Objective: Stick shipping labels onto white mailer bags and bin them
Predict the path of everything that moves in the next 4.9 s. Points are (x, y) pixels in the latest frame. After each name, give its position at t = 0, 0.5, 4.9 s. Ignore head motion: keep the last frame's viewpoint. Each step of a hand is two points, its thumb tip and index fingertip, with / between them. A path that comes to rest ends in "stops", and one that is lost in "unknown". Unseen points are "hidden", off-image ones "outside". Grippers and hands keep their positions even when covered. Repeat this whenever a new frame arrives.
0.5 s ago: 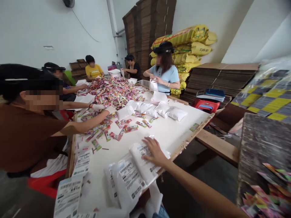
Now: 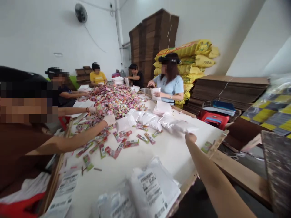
white mailer bag: (172, 168) outside hidden

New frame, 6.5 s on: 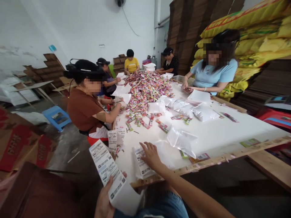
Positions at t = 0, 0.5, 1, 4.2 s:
strip of shipping labels: (108, 170) (119, 166) (130, 162) (122, 165)
white mailer bag: (183, 140) (180, 139) (179, 135) (172, 150)
left hand: (116, 174)/(119, 170) (123, 171)/(120, 164) (136, 170)/(137, 167) (123, 166)/(122, 164)
right hand: (140, 156)/(139, 146) (183, 135)/(195, 138) (191, 127)/(191, 129) (141, 128)/(142, 130)

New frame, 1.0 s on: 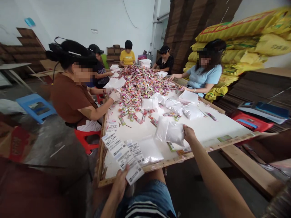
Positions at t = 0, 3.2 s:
strip of shipping labels: (123, 157) (114, 160)
white mailer bag: (170, 131) (163, 145)
left hand: (128, 165)/(129, 162) (116, 161)/(114, 160)
right hand: (181, 124)/(180, 126) (135, 124)/(136, 126)

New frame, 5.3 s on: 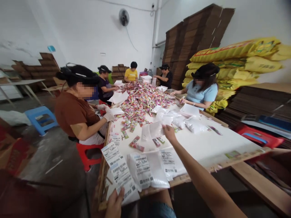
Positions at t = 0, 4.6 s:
strip of shipping labels: (120, 171) (119, 180)
white mailer bag: (196, 125) (177, 143)
left hand: (126, 188)/(124, 185) (121, 178)/(117, 173)

